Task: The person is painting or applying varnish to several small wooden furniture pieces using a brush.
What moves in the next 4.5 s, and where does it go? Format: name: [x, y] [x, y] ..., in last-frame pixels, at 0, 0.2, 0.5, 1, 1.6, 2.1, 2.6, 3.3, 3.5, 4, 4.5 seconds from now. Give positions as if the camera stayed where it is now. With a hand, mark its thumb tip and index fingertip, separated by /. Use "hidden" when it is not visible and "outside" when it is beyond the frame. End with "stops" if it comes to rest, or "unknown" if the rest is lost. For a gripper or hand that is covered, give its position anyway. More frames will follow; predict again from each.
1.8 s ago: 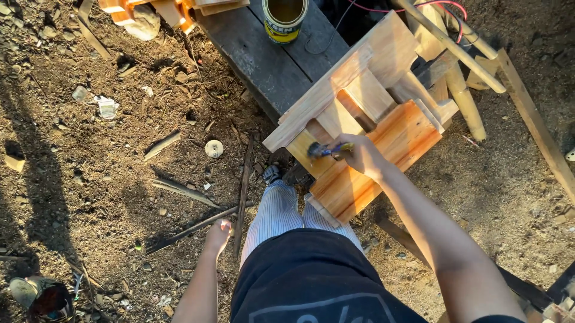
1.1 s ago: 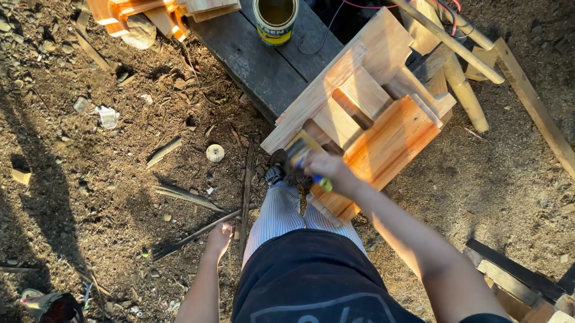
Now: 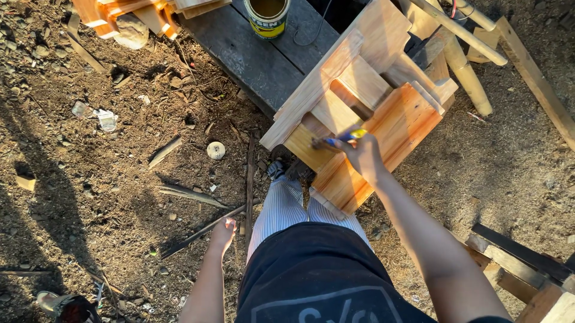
blue-handled paintbrush: [336, 141] [342, 139] [344, 147] [427, 175] [443, 178] [403, 162] [472, 153] [475, 130] [476, 141] [421, 182] [395, 175]
partly varnished slatted wooden panel: [352, 109] [352, 109] [352, 109] [356, 117] [404, 144] [389, 165] [397, 164] [396, 130] [401, 130] [420, 139] [422, 136]
left hand: [234, 220]/[235, 220] [235, 218]/[236, 220] [252, 162]/[255, 162] [266, 139]/[265, 139] [341, 164]/[328, 149] [412, 218]/[410, 203] [423, 220]/[431, 200] [320, 188]/[302, 150] [378, 175]/[378, 122] [386, 162]/[379, 113] [387, 168]/[379, 121]
right hand: [337, 142]/[339, 139] [344, 143]/[345, 139] [342, 150]/[345, 145] [439, 173]/[442, 171] [455, 173]/[463, 168] [413, 154]/[403, 151] [487, 136]/[468, 130] [500, 111]/[492, 93] [503, 124]/[492, 97] [429, 179]/[436, 179] [410, 185]/[411, 184]

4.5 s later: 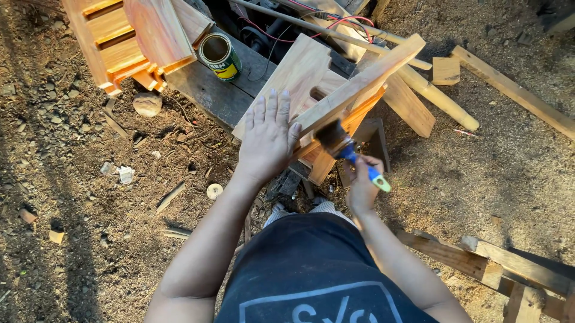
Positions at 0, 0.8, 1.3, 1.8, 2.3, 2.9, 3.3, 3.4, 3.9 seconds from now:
blue-handled paintbrush: [349, 153] [325, 166] [328, 158] [321, 152] [322, 154] [323, 146] [317, 150] [321, 150] [323, 142]
partly varnished slatted wooden panel: [340, 106] [333, 107] [337, 100] [352, 91] [360, 72] [360, 67] stops
left hand: [299, 125]/[283, 92] [297, 129]/[283, 96] [295, 126]/[280, 92] [284, 125]/[269, 90] [273, 130]/[255, 94] [267, 128]/[250, 92] stops
right hand: [363, 159]/[366, 159] [325, 172]/[327, 167] [328, 162]/[325, 152] [324, 161]/[322, 155] [322, 164]/[322, 158] [327, 162]/[327, 156] [321, 157]/[321, 153] [321, 164]/[322, 159] [326, 154]/[325, 149]

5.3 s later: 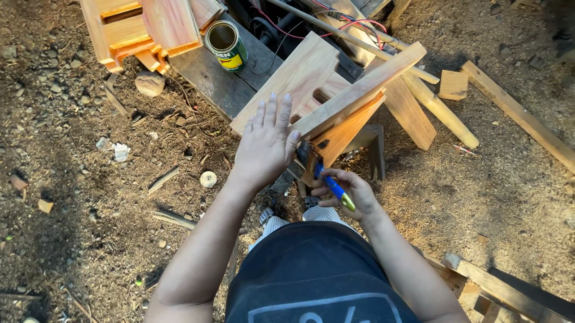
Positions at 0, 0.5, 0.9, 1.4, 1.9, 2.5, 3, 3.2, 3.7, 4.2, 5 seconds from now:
blue-handled paintbrush: [321, 171] [316, 178] [309, 181] [317, 174] [316, 176] [314, 176] [348, 188] [347, 183] [357, 143] [342, 134] [339, 139]
partly varnished slatted wooden panel: [341, 108] [340, 117] [341, 116] [340, 119] [341, 120] [338, 123] [331, 127] [332, 125] [338, 117] [329, 114] [312, 126]
left hand: [298, 132]/[285, 96] [302, 142]/[291, 102] [303, 139]/[291, 99] [300, 140]/[289, 99] [300, 141]/[288, 100] [302, 140]/[287, 100] [298, 138]/[285, 97] [294, 136]/[288, 99] [286, 141]/[281, 110] [271, 144]/[269, 114] [257, 159]/[253, 122]
right hand: [338, 175]/[321, 172] [317, 194]/[321, 184] [309, 196]/[316, 185] [313, 185]/[319, 176] [313, 189]/[318, 178] [312, 188]/[316, 181] [343, 201]/[348, 192] [346, 199]/[349, 187] [364, 155]/[363, 144] [349, 140]/[343, 127] [348, 146]/[342, 128]

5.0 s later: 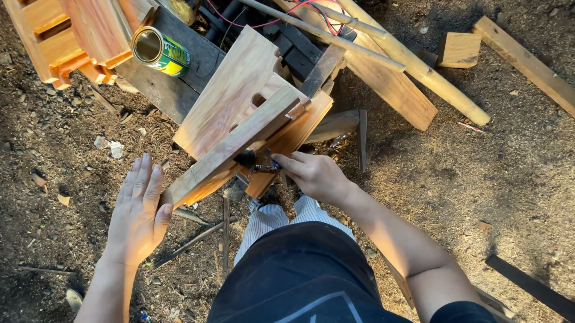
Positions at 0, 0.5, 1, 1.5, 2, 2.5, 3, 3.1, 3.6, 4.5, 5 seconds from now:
blue-handled paintbrush: [272, 166] [279, 166] [275, 177] [273, 178] [265, 175] [268, 172] [273, 173] [270, 172] [269, 168] [277, 172] [308, 171]
partly varnished slatted wooden panel: [238, 154] [242, 154] [241, 153] [237, 151] [228, 151] [223, 154] [226, 152] stops
left hand: [170, 202]/[157, 166] [171, 206]/[159, 169] [177, 199]/[158, 162] [184, 195]/[165, 158] [187, 192]/[167, 155] [187, 195]/[163, 159] [187, 193]/[165, 156] [185, 192]/[164, 156] [184, 192]/[161, 155] [185, 193]/[163, 156] [183, 188]/[160, 154]
right hand: [284, 171]/[273, 153] [285, 175]/[280, 160] [279, 187]/[278, 181] [271, 182]/[275, 173] [264, 182]/[268, 173] [268, 175]/[272, 170] [272, 176]/[277, 173] [267, 181]/[272, 176] [269, 176]/[274, 170] [274, 177]/[280, 174] [307, 180]/[312, 173]

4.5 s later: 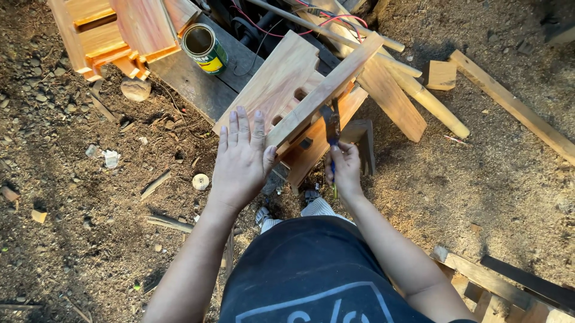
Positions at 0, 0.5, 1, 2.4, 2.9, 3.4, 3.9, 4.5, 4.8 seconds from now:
blue-handled paintbrush: [333, 144] [368, 138] [340, 141] [424, 124] [435, 91] [369, 86] [379, 80] [376, 74] [373, 74]
partly varnished slatted wooden panel: [316, 103] [314, 104] [313, 105] [314, 111] [308, 115] [302, 111] [295, 118] [293, 118] [296, 114]
left hand: [273, 147]/[256, 111] [270, 143]/[251, 110] [271, 145]/[253, 112] [268, 144]/[253, 112] [259, 150]/[247, 116] [262, 149]/[250, 114] [257, 151]/[248, 119] [257, 153]/[247, 120] [263, 150]/[253, 117]
right hand: [333, 147]/[334, 146] [370, 144]/[369, 142] [342, 145]/[340, 144] [436, 142]/[422, 133] [428, 94]/[429, 88] [377, 78]/[367, 90] [391, 72]/[380, 83] [382, 64]/[375, 75] [379, 62]/[372, 75]

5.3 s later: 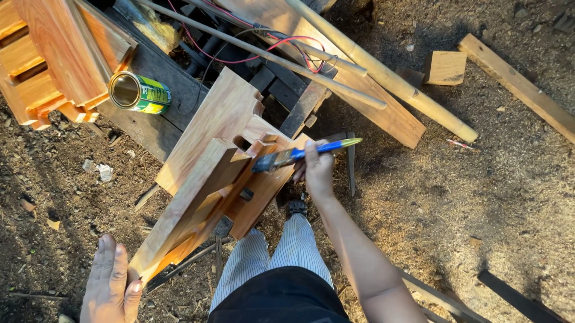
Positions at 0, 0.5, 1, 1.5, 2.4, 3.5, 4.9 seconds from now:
blue-handled paintbrush: [300, 154] [286, 135] [283, 142] [275, 149] [274, 187] [240, 128] [235, 137]
partly varnished slatted wooden panel: [196, 206] [199, 213] [196, 211] [200, 205] [198, 205] [182, 190] [173, 190]
left hand: [137, 281]/[119, 247] [144, 283]/[128, 250] [138, 281]/[122, 248] [145, 272]/[127, 240] [161, 266]/[141, 236] [156, 244]/[135, 222] [151, 238]/[124, 218]
right hand: [306, 142]/[302, 153] [297, 118]/[294, 129] [274, 139]/[281, 142] [269, 155]/[268, 149] [277, 186]/[279, 186] [250, 134]/[256, 129] [233, 134]/[240, 136]

